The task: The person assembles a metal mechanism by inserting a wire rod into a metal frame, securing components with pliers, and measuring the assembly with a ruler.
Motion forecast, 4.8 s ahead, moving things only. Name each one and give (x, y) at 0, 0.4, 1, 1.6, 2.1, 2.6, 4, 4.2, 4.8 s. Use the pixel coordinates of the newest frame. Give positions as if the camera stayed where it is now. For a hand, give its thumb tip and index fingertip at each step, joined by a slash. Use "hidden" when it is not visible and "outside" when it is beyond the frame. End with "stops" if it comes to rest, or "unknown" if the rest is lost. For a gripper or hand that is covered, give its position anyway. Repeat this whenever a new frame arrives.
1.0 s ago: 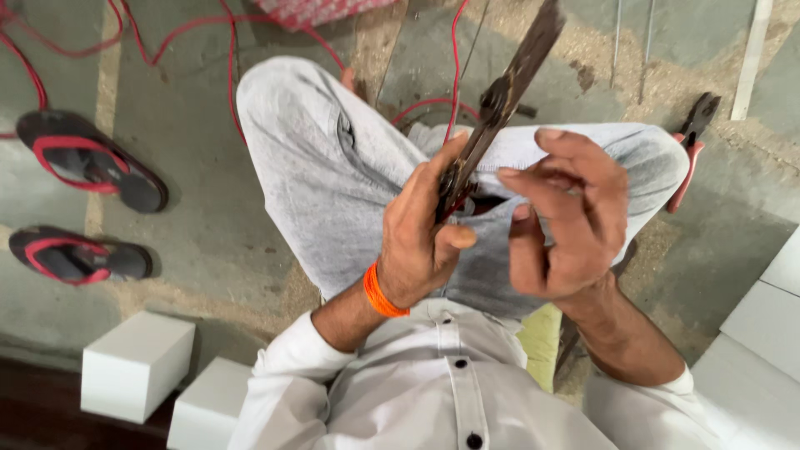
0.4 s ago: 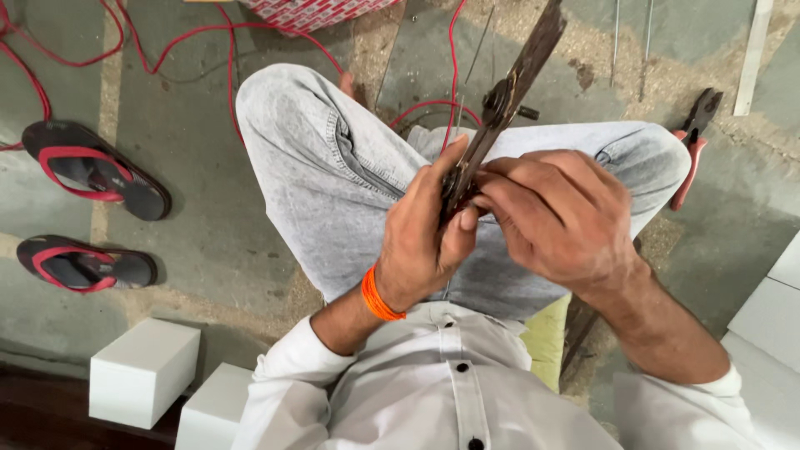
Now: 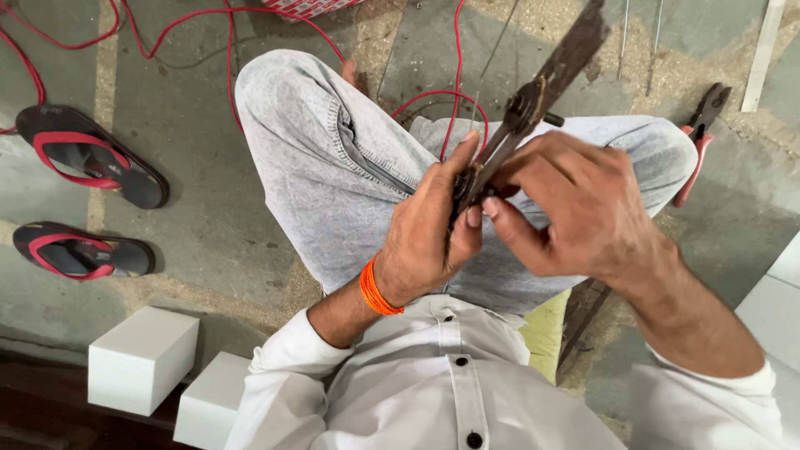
long dark metal frame with bolts and wire rods: (490, 162) (494, 165) (490, 164) (387, 113) (427, 112) (445, 126) (440, 135) (473, 158) (443, 128)
red-handled pliers: (699, 130) (699, 130) (699, 130) (699, 130) (739, 126) (577, 168) (560, 169) (549, 240) (566, 164)
left hand: (469, 202)/(461, 134) (473, 207)/(467, 139) (471, 207)/(461, 139) (396, 166)/(382, 112) (421, 152)/(414, 105) (446, 165)/(432, 96) (434, 172)/(418, 99) (439, 199)/(436, 112) (437, 169)/(423, 91)
right hand: (497, 196)/(513, 189) (501, 198)/(505, 192) (503, 206)/(516, 203) (707, 95)/(712, 102) (715, 133)/(697, 139) (586, 175)/(592, 162) (565, 169)/(578, 166) (565, 208)/(572, 195) (583, 155)/(597, 155)

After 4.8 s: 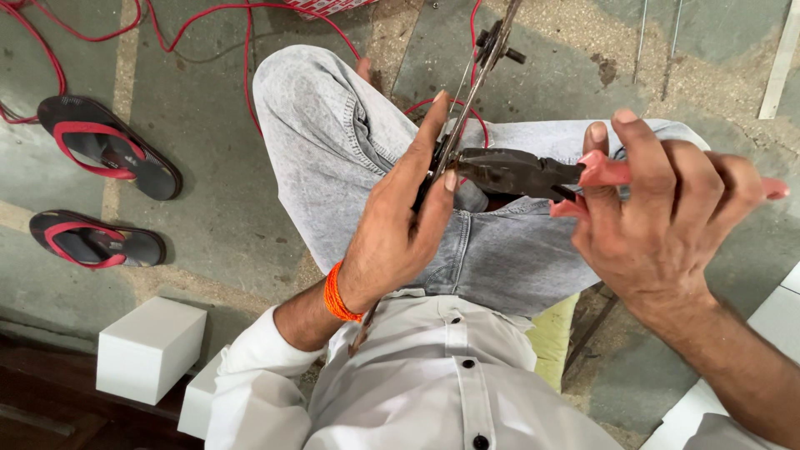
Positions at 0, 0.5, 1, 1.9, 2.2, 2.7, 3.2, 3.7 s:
long dark metal frame with bolts and wire rods: (455, 135) (513, 192) (431, 123) (425, 122) (467, 145) (502, 197) (437, 150) (460, 141)
red-handled pliers: (580, 179) (548, 274) (565, 162) (551, 146) (542, 207) (535, 264) (548, 190) (572, 174)
left hand: (448, 176)/(435, 97) (441, 234)/(464, 154) (432, 165)/(409, 88) (428, 162)/(407, 94) (431, 195)/(420, 119) (437, 240)/(463, 166) (435, 193)/(405, 124) (449, 193)/(420, 118)
right hand: (598, 164)/(614, 163) (553, 303)/(527, 285) (560, 172)/(577, 143) (536, 152)/(584, 112) (541, 218)/(551, 185) (548, 286)/(507, 260) (545, 194)/(570, 139) (559, 179)/(597, 142)

